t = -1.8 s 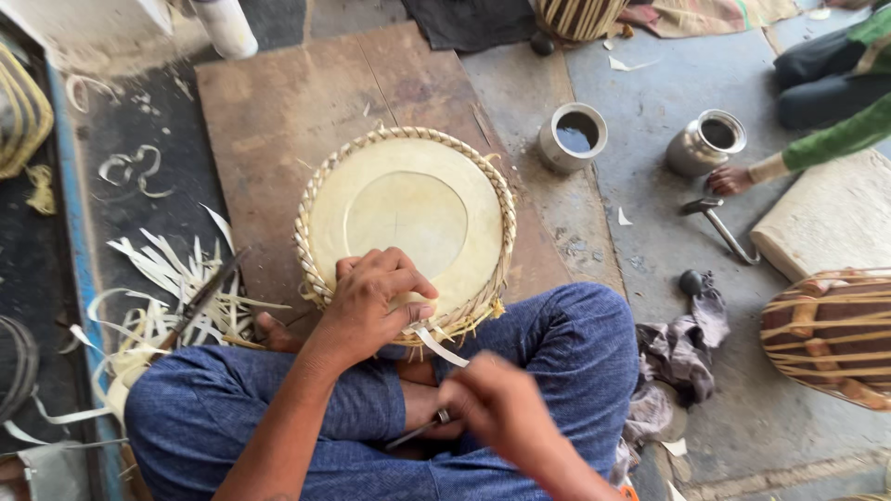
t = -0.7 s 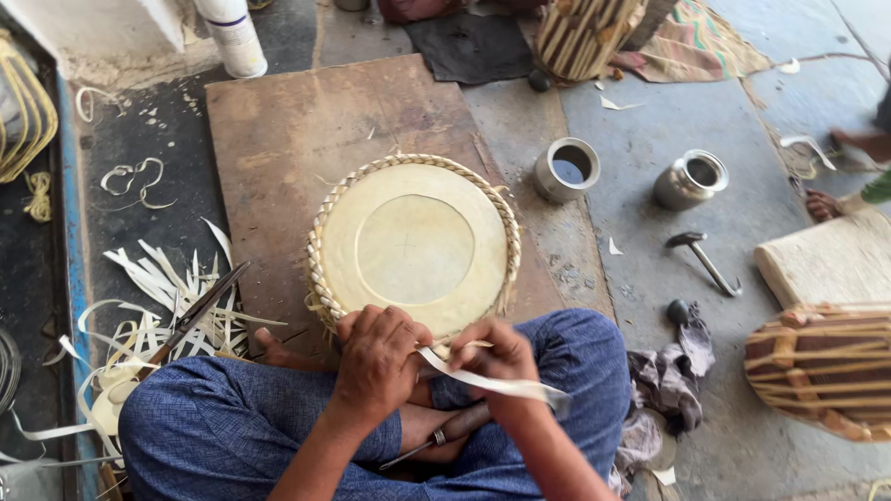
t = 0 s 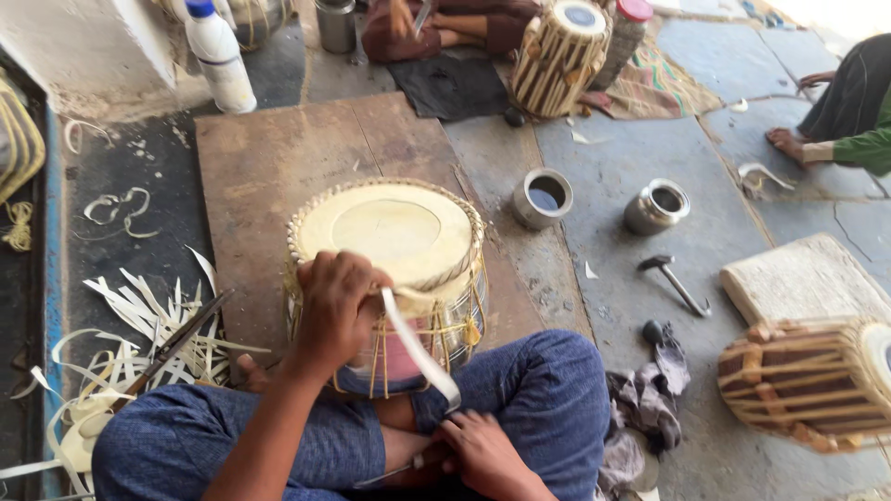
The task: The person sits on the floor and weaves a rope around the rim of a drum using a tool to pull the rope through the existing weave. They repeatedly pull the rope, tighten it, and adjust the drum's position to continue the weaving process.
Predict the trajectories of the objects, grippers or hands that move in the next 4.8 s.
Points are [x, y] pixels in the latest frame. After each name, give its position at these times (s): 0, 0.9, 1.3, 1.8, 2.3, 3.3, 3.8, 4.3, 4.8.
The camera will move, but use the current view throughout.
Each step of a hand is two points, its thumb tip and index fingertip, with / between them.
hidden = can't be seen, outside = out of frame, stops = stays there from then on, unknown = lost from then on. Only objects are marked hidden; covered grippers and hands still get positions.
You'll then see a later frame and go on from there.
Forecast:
drum with cream head and braided rim: [387, 278] [361, 251] [357, 248] [358, 252] [356, 250] [384, 281] stops
wooden-handled awl: [423, 459] [434, 289] [429, 288] [445, 302] [420, 312] [444, 388] stops
white rawhide lacing strip: [420, 351] [365, 186] [364, 172] [370, 171] [362, 182] [453, 342] [411, 294] [405, 290] [403, 288]
left hand: [388, 298]/[385, 286] [392, 227]/[372, 227] [408, 251]/[370, 228] [407, 257]/[368, 235] [406, 254]/[368, 237] [416, 313]/[412, 310] [437, 331]/[419, 303] [422, 313]/[407, 309] [417, 312]/[402, 309]
right hand: [443, 464]/[438, 440] [454, 326]/[463, 282] [455, 328]/[461, 280] [466, 327]/[466, 294] [431, 331]/[429, 302] [496, 367]/[479, 370] [441, 322]/[422, 291] [447, 316]/[451, 273] [450, 317]/[453, 282]

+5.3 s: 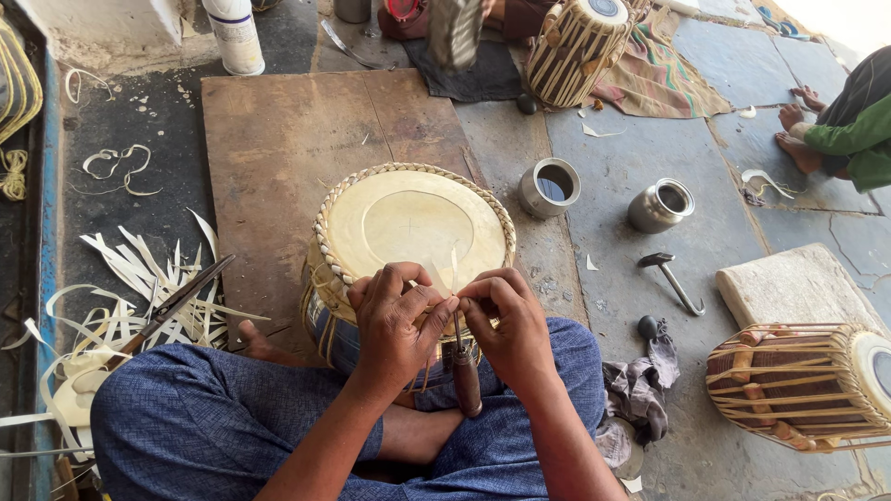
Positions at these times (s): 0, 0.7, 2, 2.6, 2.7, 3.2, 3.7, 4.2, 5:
drum with cream head and braided rim: [412, 262] [411, 253] [425, 261] [420, 253] [419, 258] [427, 255] [422, 234] stops
wooden-handled awl: [465, 373] [473, 356] [444, 418] [444, 418] [444, 418] [426, 442] [507, 339] [491, 323] [457, 331]
white rawhide lacing strip: [436, 278] [437, 233] [474, 335] [471, 338] [452, 352] [473, 378] [484, 387] stops
left hand: [458, 305]/[442, 299] [456, 270]/[446, 247] [456, 328]/[443, 297] [443, 325]/[449, 302] [443, 322]/[451, 295] [454, 314]/[458, 286] [466, 264]/[436, 223] [465, 256]/[428, 220] [459, 251]/[437, 236]
right hand: [465, 301]/[467, 296] [444, 338]/[462, 304] [477, 386]/[473, 376] [478, 354]/[494, 359] [456, 374]/[470, 375] [431, 473]/[434, 436] [507, 355]/[507, 317] [492, 332]/[492, 296] [451, 346]/[471, 305]

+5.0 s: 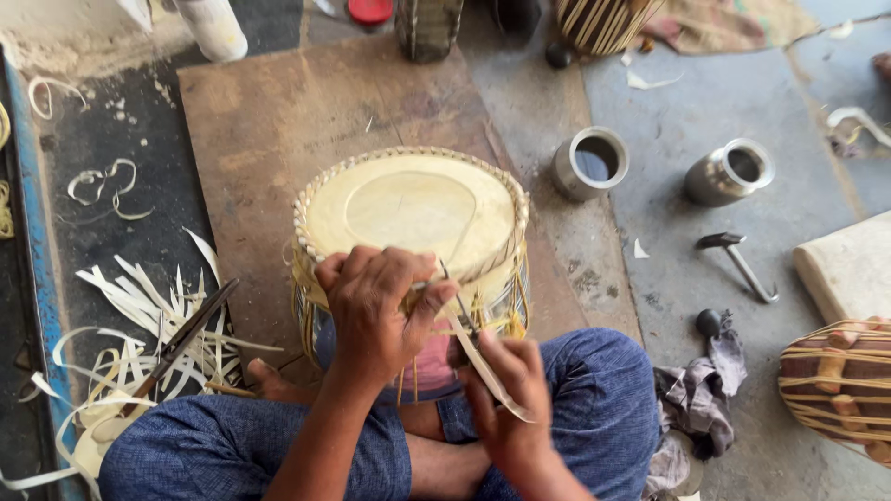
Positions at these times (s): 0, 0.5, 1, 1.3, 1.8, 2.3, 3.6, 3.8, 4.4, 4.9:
drum with cream head and braided rim: [411, 259] [429, 297] [430, 305] [424, 312] [404, 309] [403, 304] [405, 288] [395, 282] [414, 292] [411, 282]
wooden-handled awl: [473, 348] [499, 395] [499, 395] [499, 395] [499, 395] [499, 395] [491, 390] [486, 399] [475, 424] [475, 424]
white rawhide lacing strip: [487, 373] [487, 373] [487, 373] [487, 373] [487, 373] [487, 373] [487, 373] [485, 377] [482, 385] [463, 429]
thin translucent rawhide lacing strip: [462, 234] [516, 376] [489, 389] [459, 387] [448, 386] [454, 377] hidden hidden hidden [478, 371]
left hand: [458, 284]/[433, 264] [479, 359]/[472, 364] [471, 355]/[481, 347] [490, 375]/[479, 342] [461, 361]/[452, 354] [448, 354]/[439, 345] [455, 297]/[449, 251] [432, 270]/[428, 241] [458, 369]/[459, 350] [454, 390]/[461, 361]
right hand: [463, 376]/[481, 332] [553, 327]/[519, 348] [496, 363]/[509, 359] [488, 364]/[486, 353] [475, 354]/[480, 349] [499, 341]/[499, 328] [467, 382]/[475, 337] [494, 410]/[494, 375] [500, 375]/[501, 363] [482, 381]/[502, 384]

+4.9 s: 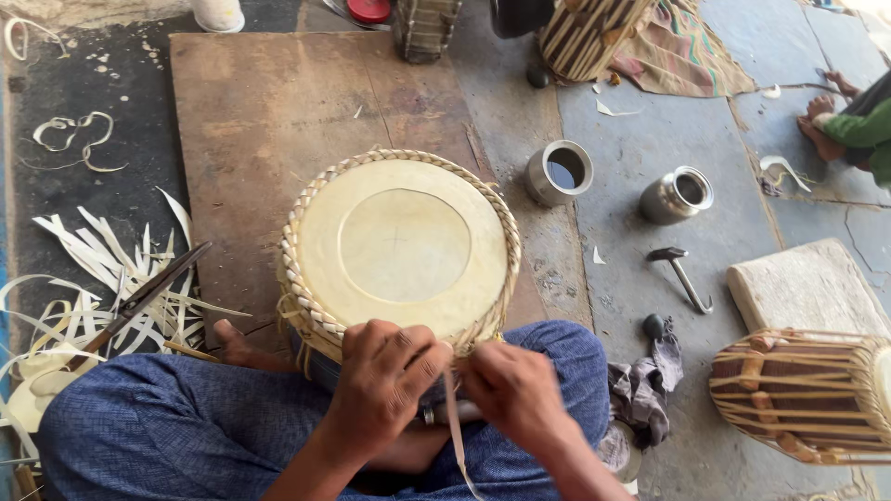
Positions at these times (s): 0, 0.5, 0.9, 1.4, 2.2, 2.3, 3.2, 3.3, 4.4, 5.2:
drum with cream head and braided rim: [400, 262] [409, 246] [404, 249] [397, 244] [409, 254] [412, 256] [401, 253] [405, 251] [404, 244] [404, 244]
wooden-handled awl: [448, 413] [448, 413] [437, 406] [664, 233] hidden hidden [411, 284] [392, 293] [408, 261] [408, 261]
white rawhide lacing strip: [455, 431] [455, 431] [455, 431] [455, 431] [455, 431] [455, 431] [455, 431] [455, 431] [389, 394] [397, 385]
left hand: [436, 375]/[446, 345] [422, 355]/[427, 333] [418, 352]/[422, 329] [420, 349]/[425, 334] [405, 318]/[410, 293] [404, 320]/[410, 294] [383, 310]/[381, 280] [379, 308]/[377, 277] [375, 396]/[387, 388] [387, 372]/[389, 368]
right hand: [459, 368]/[479, 372] [448, 437]/[450, 422] [448, 410]/[449, 395] [651, 245]/[670, 231] unknown

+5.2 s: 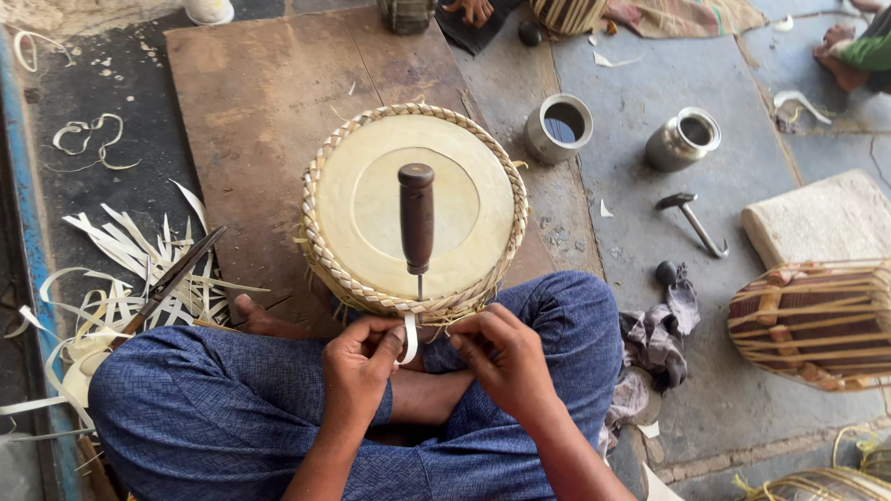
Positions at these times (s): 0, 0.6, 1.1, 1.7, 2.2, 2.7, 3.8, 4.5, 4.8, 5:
wooden-handled awl: [416, 225] [416, 225] [416, 225] [416, 225] [416, 225] [416, 225] [438, 406] [457, 402] stops
white rawhide lacing strip: [411, 340] [412, 337] [412, 339] [412, 339] [414, 337] [415, 333] [432, 291] [480, 316] [462, 279] [450, 258]
left hand: [402, 330]/[403, 326] [400, 328]/[398, 324] [403, 331]/[399, 327] [406, 333]/[405, 327] [418, 336]/[406, 324] [410, 316]/[435, 293] [422, 322]/[416, 295] [430, 319]/[421, 310] [433, 319]/[418, 313] [428, 322]/[422, 305]
right hand: [456, 340]/[458, 331] [445, 350]/[447, 340] [442, 345]/[444, 336] [436, 335]/[436, 315] [440, 336]/[452, 328] [453, 292]/[472, 279] [441, 409]/[431, 387] [440, 306]/[441, 292] [475, 264]/[480, 269] [481, 296]/[492, 300]

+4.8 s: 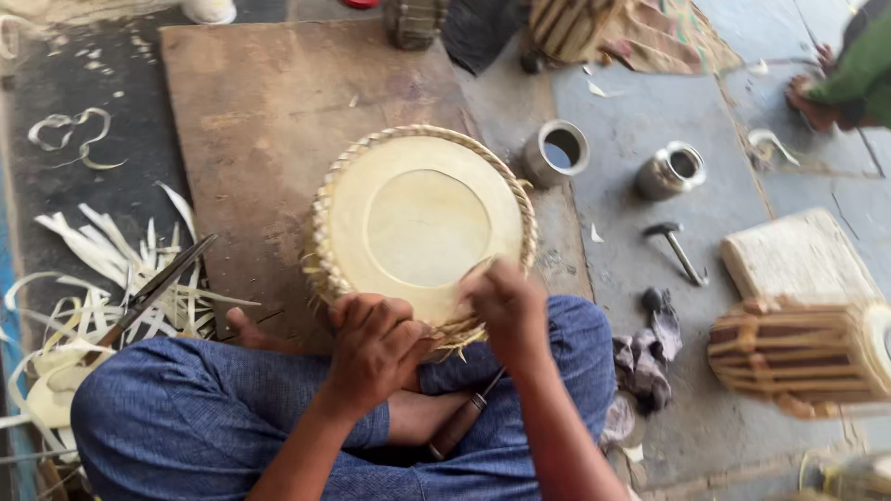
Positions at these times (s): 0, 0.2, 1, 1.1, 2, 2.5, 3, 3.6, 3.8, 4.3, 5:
drum with cream head and braided rim: [422, 237] [422, 238] [418, 237] [413, 238] [426, 250] [436, 254] [445, 258] [456, 240] [465, 234] [488, 236] [488, 236]
wooden-handled awl: [461, 423] [461, 423] [466, 427] [481, 429] [653, 116] [546, 214] [456, 236] [450, 272] [473, 252] [500, 247] [500, 247]
white rawhide lacing strip: [466, 299] [454, 277] [454, 277] [454, 277] [454, 277] [454, 277] [454, 277] hidden hidden hidden hidden
wide pointed rawhide offcut: hidden hidden hidden hidden hidden hidden hidden hidden hidden [269, 288] [282, 339]
left hand: [439, 339]/[425, 334] [433, 342]/[429, 325] [441, 346]/[429, 331] [443, 346]/[428, 330] [449, 330]/[424, 320] [451, 335]/[430, 326] [433, 288]/[428, 277] [433, 289]/[431, 270] [400, 292]/[391, 271] [248, 287]/[250, 276] [220, 396]/[207, 400]
right hand: [478, 285]/[483, 289] [484, 316]/[495, 320] [462, 452]/[460, 428] [476, 445]/[473, 421] [585, 151]/[596, 139] [577, 169]/[605, 153] [490, 185]/[511, 168] [492, 220]/[477, 233] [497, 208]/[495, 177] [643, 301]/[638, 302] [438, 411]/[426, 417]

